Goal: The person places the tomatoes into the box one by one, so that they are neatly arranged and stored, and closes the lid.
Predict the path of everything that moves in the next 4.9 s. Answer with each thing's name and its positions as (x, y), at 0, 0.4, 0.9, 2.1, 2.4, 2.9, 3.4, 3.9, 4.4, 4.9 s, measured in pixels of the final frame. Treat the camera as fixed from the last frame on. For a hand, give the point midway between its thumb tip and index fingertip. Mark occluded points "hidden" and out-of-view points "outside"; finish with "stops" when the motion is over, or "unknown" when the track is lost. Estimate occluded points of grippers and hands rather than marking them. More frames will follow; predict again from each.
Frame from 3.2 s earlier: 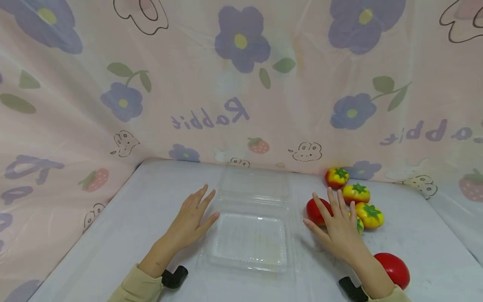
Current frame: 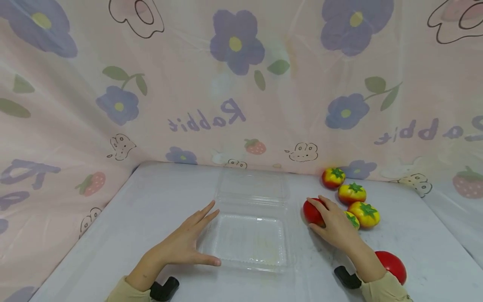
red and yellow tomato: (315, 211) (316, 210) (315, 206) (312, 200) (309, 199) (303, 197) (298, 194) (292, 193) (285, 191) (277, 188)
right hand: (312, 215) (313, 214) (313, 210) (311, 204) (309, 203) (302, 201) (296, 199) (290, 198) (283, 196) (275, 193)

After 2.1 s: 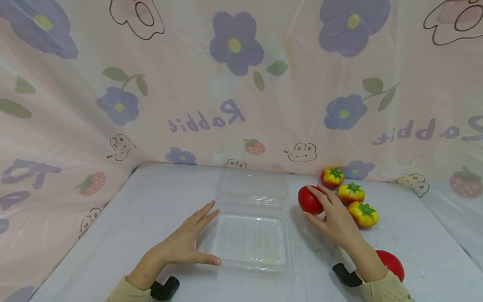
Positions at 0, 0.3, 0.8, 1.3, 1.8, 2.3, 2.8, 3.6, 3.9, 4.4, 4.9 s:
red and yellow tomato: (311, 200) (308, 199) (302, 197) (297, 194) (291, 192) (284, 190) (276, 188) (259, 185) (252, 187) (244, 192) (236, 199)
right hand: (310, 204) (308, 203) (301, 201) (295, 199) (289, 197) (282, 196) (274, 193) (256, 191) (249, 193) (241, 197) (234, 204)

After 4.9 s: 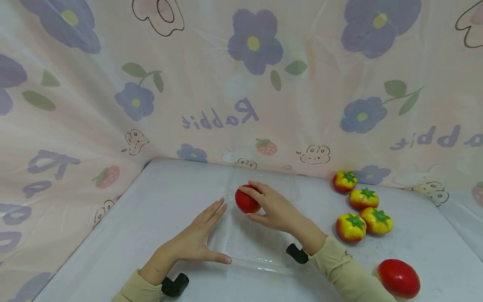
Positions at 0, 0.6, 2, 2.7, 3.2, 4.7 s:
red and yellow tomato: (248, 199) (241, 210) (244, 219) stops
right hand: (245, 204) (239, 215) (242, 217) (252, 209) (263, 206) (305, 208)

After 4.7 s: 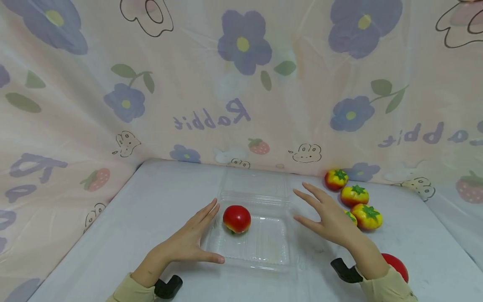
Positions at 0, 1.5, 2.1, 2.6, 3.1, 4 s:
yellow and red tomato with green stem: (349, 220) (349, 220) (349, 220) (340, 223) (333, 220) (328, 218)
right hand: (297, 207) (323, 216) (328, 222) (332, 225) (330, 225) (323, 224)

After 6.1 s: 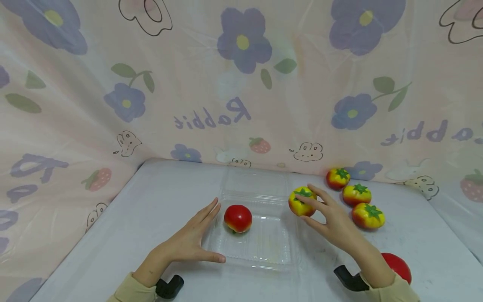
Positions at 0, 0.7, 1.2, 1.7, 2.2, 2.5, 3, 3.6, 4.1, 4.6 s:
yellow and red tomato with green stem: (303, 202) (287, 208) (276, 214) (267, 219) (262, 219) stops
right hand: (303, 209) (288, 215) (276, 222) (266, 228) (261, 228) (260, 228) (260, 228) (269, 226) (282, 223) (295, 221)

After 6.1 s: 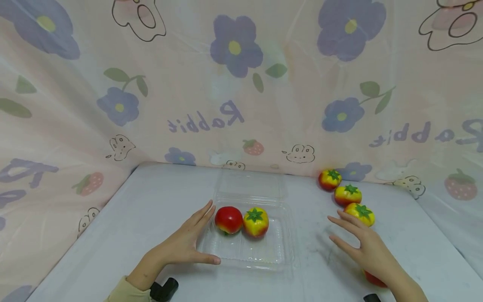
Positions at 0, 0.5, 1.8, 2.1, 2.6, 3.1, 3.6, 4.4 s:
red and yellow tomato: (376, 276) (376, 276) (376, 276) (378, 269) (369, 259) (360, 247) (354, 237) (340, 226)
right hand: (331, 230) (342, 235) (364, 260) (366, 263) (359, 254) (352, 246) (346, 237) (333, 228)

